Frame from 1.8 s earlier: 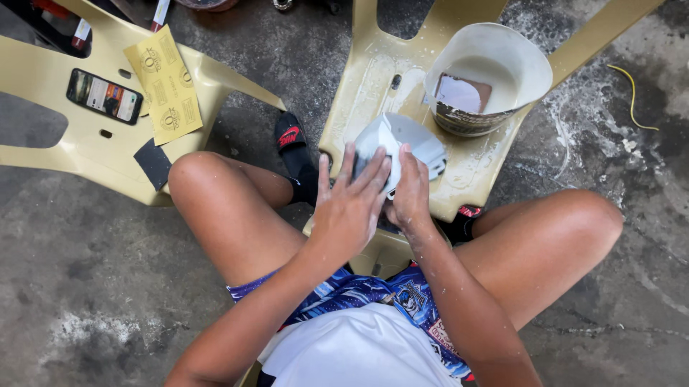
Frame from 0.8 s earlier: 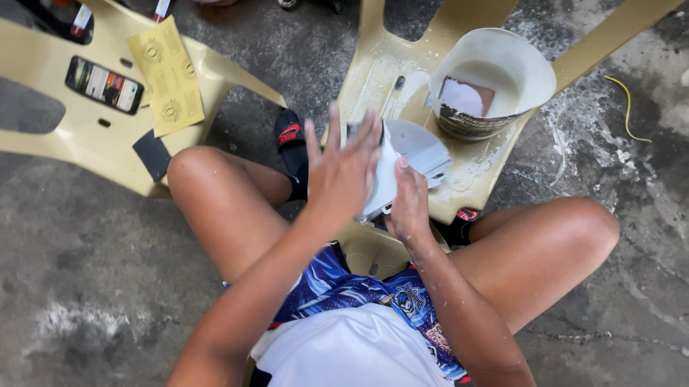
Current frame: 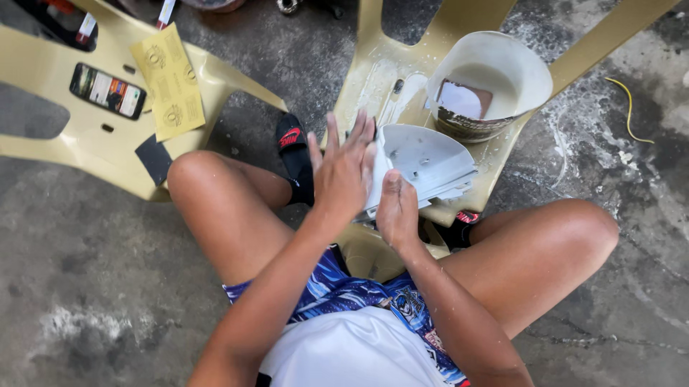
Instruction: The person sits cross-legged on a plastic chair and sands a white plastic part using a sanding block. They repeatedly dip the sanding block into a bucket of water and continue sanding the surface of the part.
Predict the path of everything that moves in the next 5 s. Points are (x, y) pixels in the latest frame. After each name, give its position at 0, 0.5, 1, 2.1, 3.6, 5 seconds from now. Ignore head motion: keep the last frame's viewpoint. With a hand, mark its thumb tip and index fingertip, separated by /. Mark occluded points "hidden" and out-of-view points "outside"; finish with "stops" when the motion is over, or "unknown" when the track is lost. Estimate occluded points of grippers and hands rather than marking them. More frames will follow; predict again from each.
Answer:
grey-white curved plastic part: (409, 163) (408, 164) (404, 150) (373, 173) (415, 144) (411, 149)
black and yellow sanding block: (355, 137) (363, 158) (371, 179) (474, 78) (398, 154) (388, 155)
left hand: (371, 164)/(371, 132) (376, 180)/(385, 142) (375, 204)/(386, 169) (494, 79)/(494, 63) (394, 186)/(406, 153) (392, 174)/(401, 138)
right hand: (398, 161)/(384, 179) (408, 165)/(383, 187) (432, 156)/(392, 158) (360, 165)/(343, 183) (436, 142)/(407, 136) (416, 159)/(389, 168)

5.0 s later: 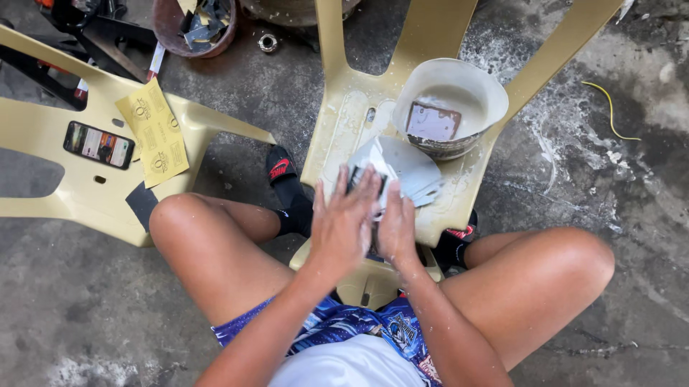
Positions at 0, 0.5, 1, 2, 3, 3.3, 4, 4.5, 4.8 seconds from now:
grey-white curved plastic part: (392, 172) (385, 184) (387, 166) (382, 164) (380, 161) (370, 168) (374, 166) (382, 166) (383, 169)
black and yellow sanding block: (367, 182) (357, 159) (373, 182) (358, 207) (345, 180) (338, 187) (335, 184) (351, 186) (346, 184)
left hand: (373, 200)/(378, 164) (363, 195)/(372, 163) (372, 222)/(384, 188) (362, 230)/(373, 197) (363, 219)/(363, 178) (342, 225)/(351, 187) (346, 210)/(356, 172) (352, 210)/(365, 174) (356, 214)/(372, 179)
right hand: (397, 182)/(373, 192) (410, 176)/(378, 178) (417, 168)/(394, 163) (417, 153)/(390, 155) (398, 174)/(372, 160) (375, 174)/(354, 168) (393, 165)/(374, 155) (399, 169)/(381, 157) (402, 171)/(386, 158)

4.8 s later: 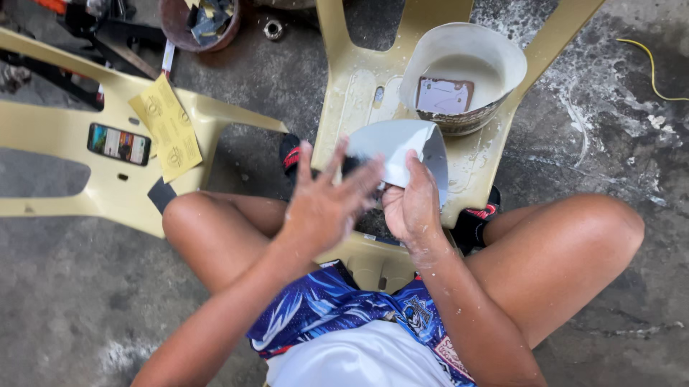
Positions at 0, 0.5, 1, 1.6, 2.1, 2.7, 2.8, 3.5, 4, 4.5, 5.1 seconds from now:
grey-white curved plastic part: (395, 151) (398, 149) (402, 149) (407, 149) (411, 149) (408, 149) (411, 149) (408, 151) (404, 145) (380, 155) (398, 141)
black and yellow sanding block: (355, 168) (351, 152) (352, 153) (353, 151) (358, 147) (347, 145) (345, 145) (334, 143) (330, 203) hidden hidden
left hand: (368, 198)/(382, 161) (366, 193)/(381, 159) (368, 192)/(384, 153) (370, 185)/(378, 148) (376, 183)/(386, 146) (380, 189)/(393, 150) (384, 195)/(397, 161) (335, 146)/(345, 126) (319, 188)/(314, 173) (345, 200)/(373, 177) (352, 134)/(383, 128)
right hand: (414, 151)/(397, 138) (420, 149)/(403, 134) (424, 150)/(405, 138) (427, 152)/(408, 139) (430, 153)/(410, 140) (426, 156)/(408, 142) (423, 157)/(404, 143) (437, 151)/(420, 137) (435, 143)/(410, 132) (400, 170)/(388, 151) (409, 173)/(397, 160)

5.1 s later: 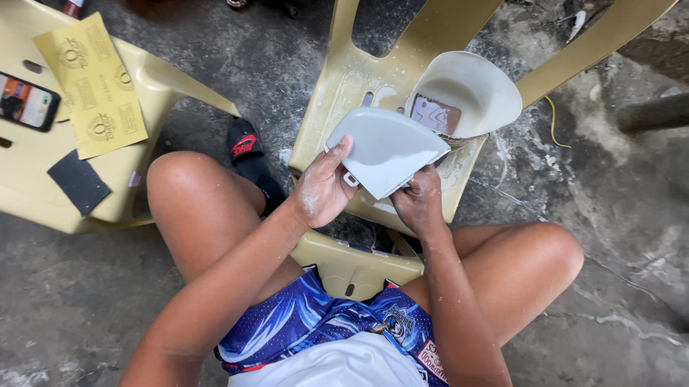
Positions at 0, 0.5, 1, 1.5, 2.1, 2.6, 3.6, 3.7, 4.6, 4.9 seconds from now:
grey-white curved plastic part: (388, 151) (370, 123) (372, 111) (373, 120) (375, 130) (377, 137) (382, 145) (382, 145) (379, 152) (375, 148)
black and yellow sanding block: hidden (452, 114) (459, 120) (467, 126) (388, 168) (477, 149) (409, 149) (411, 149) (401, 172) (387, 175)
left hand: (343, 137)/(372, 135) (339, 101)/(364, 93) (321, 74)/(373, 75) (330, 91)/(382, 88) (328, 107)/(374, 99) (334, 110)/(382, 106) (344, 122)/(385, 118) (344, 121)/(387, 117) (332, 126)/(380, 122) (330, 130)/(377, 124)
right hand: (383, 181)/(375, 167) (455, 83)/(466, 88) (431, 107)/(451, 98) (470, 128)/(476, 103) (410, 189)/(388, 153) (478, 149)/(497, 147) (412, 176)/(414, 140) (413, 174)/(415, 143) (415, 193)/(400, 155) (404, 195)/(391, 159)

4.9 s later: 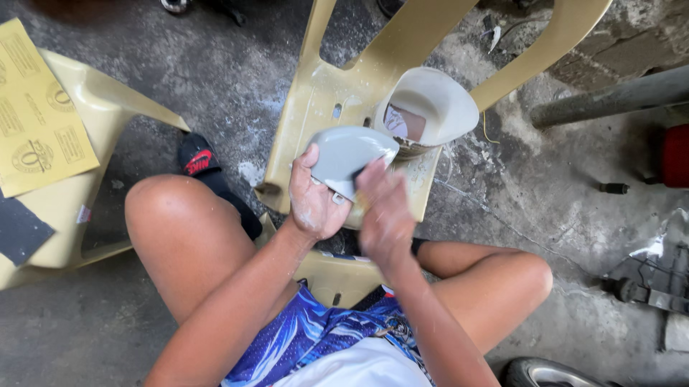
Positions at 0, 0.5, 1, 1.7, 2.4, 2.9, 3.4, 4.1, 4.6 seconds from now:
grey-white curved plastic part: (351, 159) (351, 158) (343, 144) (341, 145) (332, 138) (339, 140) (341, 139) (344, 144) (349, 140)
black and yellow sanding block: (363, 183) (384, 170) (347, 183) (387, 146) (357, 157) (382, 143) (347, 173) (391, 142) (346, 174)
left hand: (306, 144)/(351, 135) (301, 144)/(350, 129) (285, 137)/(336, 121) (285, 136)/(336, 117) (277, 124)/(330, 110) (289, 122)/(340, 111) (291, 122)/(341, 110) (293, 128)/(345, 115) (298, 130)/(348, 119)
right hand: (379, 200)/(366, 168) (387, 194)/(368, 164) (372, 190)/(349, 166) (387, 171)/(370, 145) (384, 165)/(365, 140) (384, 160)/(364, 142) (373, 179)/(352, 160) (393, 166)/(373, 145) (367, 180)/(348, 162)

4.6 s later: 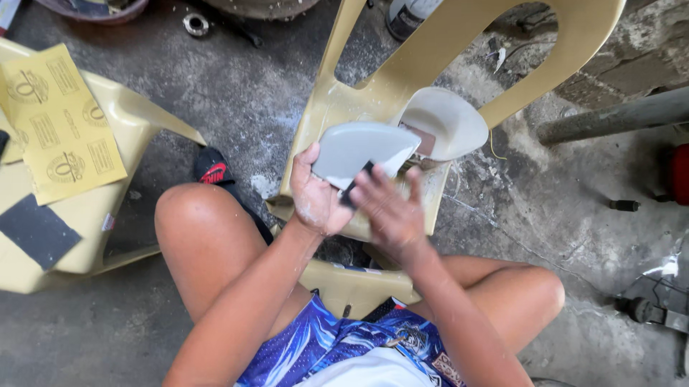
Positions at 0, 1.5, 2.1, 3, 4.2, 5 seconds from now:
grey-white curved plastic part: (362, 154) (360, 152) (361, 151) (356, 151) (348, 149) (365, 157)
black and yellow sanding block: (358, 186) (367, 176) (370, 179) (369, 178) (352, 187) (386, 194)
left hand: (313, 144)/(361, 134) (312, 141)/(360, 131) (311, 138)/(360, 127) (308, 140)/(356, 128) (299, 140)/(346, 124) (350, 164)/(363, 150)
right hand: (379, 192)/(361, 175) (386, 185)/(363, 170) (389, 192)/(369, 170) (389, 182)/(370, 163) (380, 201)/(358, 182) (386, 188)/(396, 175)

